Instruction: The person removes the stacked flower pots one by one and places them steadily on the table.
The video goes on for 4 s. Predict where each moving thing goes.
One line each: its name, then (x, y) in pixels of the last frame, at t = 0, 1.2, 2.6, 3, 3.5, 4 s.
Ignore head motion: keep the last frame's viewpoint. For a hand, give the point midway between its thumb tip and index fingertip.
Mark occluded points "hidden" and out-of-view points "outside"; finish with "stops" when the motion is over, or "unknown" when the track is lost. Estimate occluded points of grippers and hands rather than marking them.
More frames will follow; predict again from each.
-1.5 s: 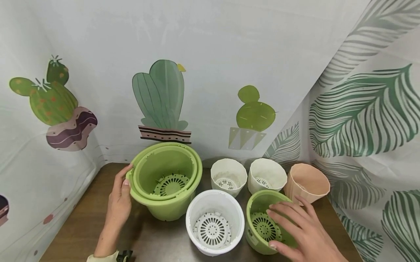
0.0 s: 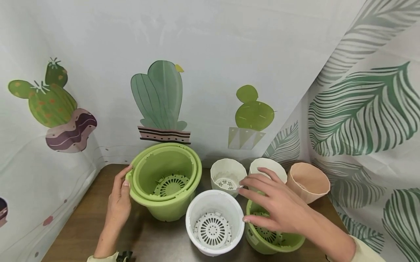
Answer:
right hand: (240, 206) (213, 197) (185, 193) (183, 195) (182, 196) (180, 196)

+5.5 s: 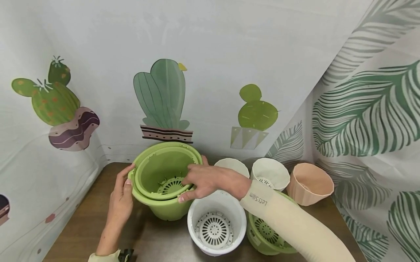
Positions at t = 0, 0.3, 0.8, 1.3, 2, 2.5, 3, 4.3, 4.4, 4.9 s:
green plastic flower pot: (167, 174) (167, 174) (168, 173) (169, 173) (167, 172) (166, 171) (166, 169) (166, 162) (166, 161) (168, 157)
right hand: (187, 197) (185, 197) (189, 197) (190, 197) (189, 195) (187, 192) (185, 190) (191, 181) (191, 179) (194, 174)

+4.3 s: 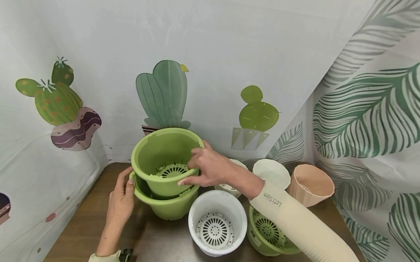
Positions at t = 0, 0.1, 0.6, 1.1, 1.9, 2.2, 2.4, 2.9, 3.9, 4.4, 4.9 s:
green plastic flower pot: (168, 162) (168, 162) (170, 158) (173, 152) (188, 147) (198, 149) (205, 149) (223, 150) (268, 156) (291, 160) (310, 167)
right hand: (192, 181) (192, 180) (195, 175) (198, 170) (215, 172) (225, 175) (231, 176) (250, 180) (291, 195) (316, 203) (337, 209)

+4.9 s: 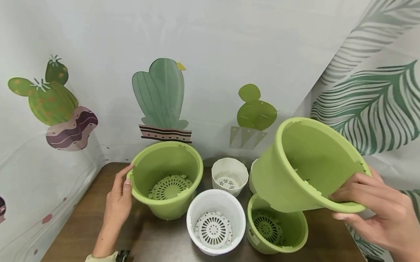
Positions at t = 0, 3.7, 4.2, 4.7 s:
green plastic flower pot: (308, 166) hidden hidden (348, 232)

